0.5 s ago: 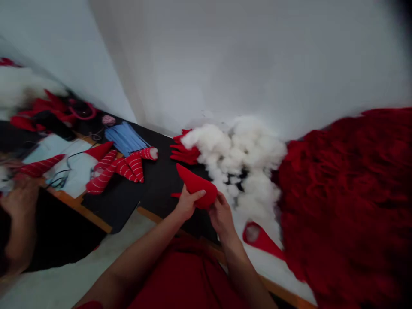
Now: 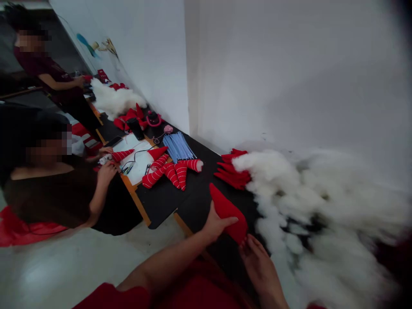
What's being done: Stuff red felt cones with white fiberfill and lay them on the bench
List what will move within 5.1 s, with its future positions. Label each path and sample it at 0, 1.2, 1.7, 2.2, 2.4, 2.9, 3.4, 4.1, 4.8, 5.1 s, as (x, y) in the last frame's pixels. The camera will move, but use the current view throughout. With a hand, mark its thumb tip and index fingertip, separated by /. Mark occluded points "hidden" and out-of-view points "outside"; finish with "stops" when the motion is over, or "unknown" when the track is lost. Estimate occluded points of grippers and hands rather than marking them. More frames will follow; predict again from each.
stuffed red felt cone: (229, 214) (221, 188) stops
stuffed red felt cone: (157, 153) (157, 153) (161, 150) (193, 160) (216, 168) (287, 218) (312, 234) (305, 228) (310, 227) (305, 230)
left hand: (236, 219)/(222, 200) (206, 187)/(202, 181) (162, 156)/(155, 149) unknown
right hand: (250, 239)/(251, 236) (228, 233)/(230, 233) (227, 242)/(229, 246) (224, 213)/(225, 214) (230, 197)/(232, 189) (282, 230)/(275, 220) (311, 255)/(307, 240) (313, 260)/(317, 265) (312, 252)/(308, 240) (313, 254)/(305, 248)

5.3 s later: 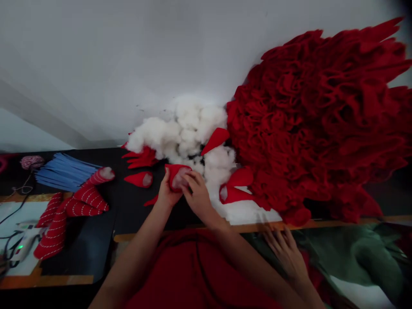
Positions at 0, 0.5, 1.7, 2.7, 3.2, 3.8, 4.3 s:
stuffed red felt cone: (178, 176) (176, 179) (180, 180) (138, 205) (125, 210) (119, 214) (116, 188)
left hand: (170, 168)/(181, 169) (172, 175)/(178, 175) (171, 173)/(180, 173) (131, 199)/(131, 195) (119, 207)/(115, 200) (101, 209)/(124, 205) (127, 194)/(108, 193)
right hand: (184, 184)/(180, 174) (180, 185)/(172, 185) (187, 174)/(186, 170) (151, 197)/(150, 194) (139, 200)/(138, 197) (132, 203)/(135, 199) (202, 201)/(203, 197)

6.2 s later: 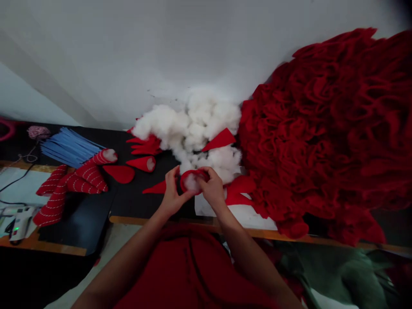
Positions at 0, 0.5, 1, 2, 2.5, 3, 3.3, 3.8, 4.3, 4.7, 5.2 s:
stuffed red felt cone: (221, 140) (221, 140) (221, 140) (221, 140) (221, 140) (219, 139) (215, 140) (165, 188) (159, 196) (150, 200) (150, 200)
stuffed red felt cone: (243, 185) (243, 185) (243, 185) (243, 185) (243, 185) (243, 185) (243, 185) (243, 185) (246, 179) (217, 183) (188, 185)
stuffed red felt cone: (192, 181) (187, 181) (187, 182) (172, 186) (165, 190) (115, 193) (114, 197) stops
left hand: (193, 190)/(181, 169) (178, 180)/(178, 173) (179, 184)/(179, 176) (164, 189)/(161, 183) (155, 195)/(154, 185) (121, 199)/(110, 196) unknown
right hand: (198, 178)/(197, 171) (198, 180)/(191, 175) (195, 183)/(193, 178) (178, 184)/(175, 181) (165, 191)/(163, 184) (225, 139)/(232, 134) (217, 152)/(214, 151) (209, 194)/(210, 185) (236, 179)/(257, 181) (314, 247)/(290, 230) (188, 191)/(190, 173)

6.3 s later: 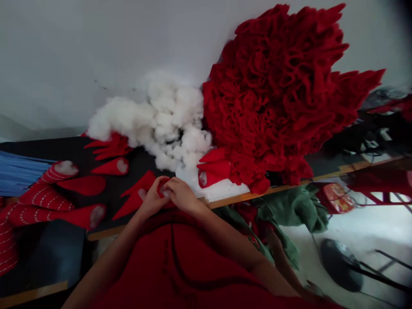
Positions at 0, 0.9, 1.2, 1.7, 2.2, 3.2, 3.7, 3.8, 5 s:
stuffed red felt cone: (165, 188) (167, 188) (170, 194) (179, 187) (180, 181) (187, 174) (169, 187) (164, 196) (130, 183)
left hand: (171, 194)/(168, 179) (175, 199)/(170, 174) (175, 191)/(176, 188) (178, 179)/(175, 174) (180, 172)/(182, 169) (185, 193)/(181, 171) (179, 203)/(170, 173) (179, 208)/(169, 179) (145, 207)/(135, 190)
right hand: (170, 190)/(163, 190) (171, 186)/(163, 183) (172, 186)/(168, 189) (185, 158)/(184, 153) (167, 186)/(172, 167) (189, 185)/(190, 169) (168, 203)/(164, 184) (166, 206)/(161, 192) (151, 185)/(151, 178)

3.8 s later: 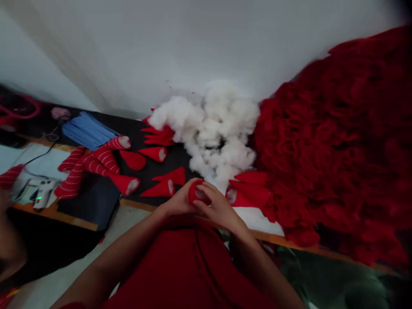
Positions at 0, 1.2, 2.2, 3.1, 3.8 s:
flat red felt cone: (174, 176) (177, 176) (188, 186) (213, 177) (207, 174)
stuffed red felt cone: (198, 193) (165, 170) stops
left hand: (205, 211)/(203, 180) (170, 195)/(167, 177) (187, 192)/(185, 178) (208, 178)/(213, 177) (205, 176)/(208, 175)
right hand: (194, 203)/(193, 188) (181, 179)/(183, 172) (205, 180)/(203, 173) (219, 167)/(218, 164) (232, 156)/(233, 159)

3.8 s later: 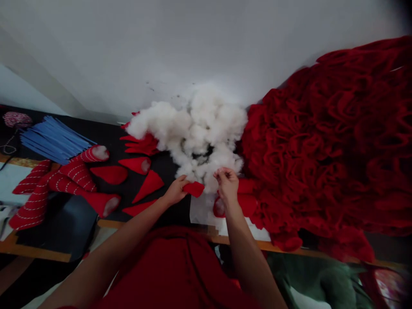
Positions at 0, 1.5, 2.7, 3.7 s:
flat red felt cone: (194, 189) (188, 194) (193, 191) (208, 186)
left hand: (191, 190)/(195, 188) (184, 198)/(190, 195) (194, 191)/(200, 185) (191, 184)/(190, 179)
right hand: (219, 170)/(219, 171) (187, 176)/(185, 177) (207, 189)/(203, 188) (216, 191)/(216, 192)

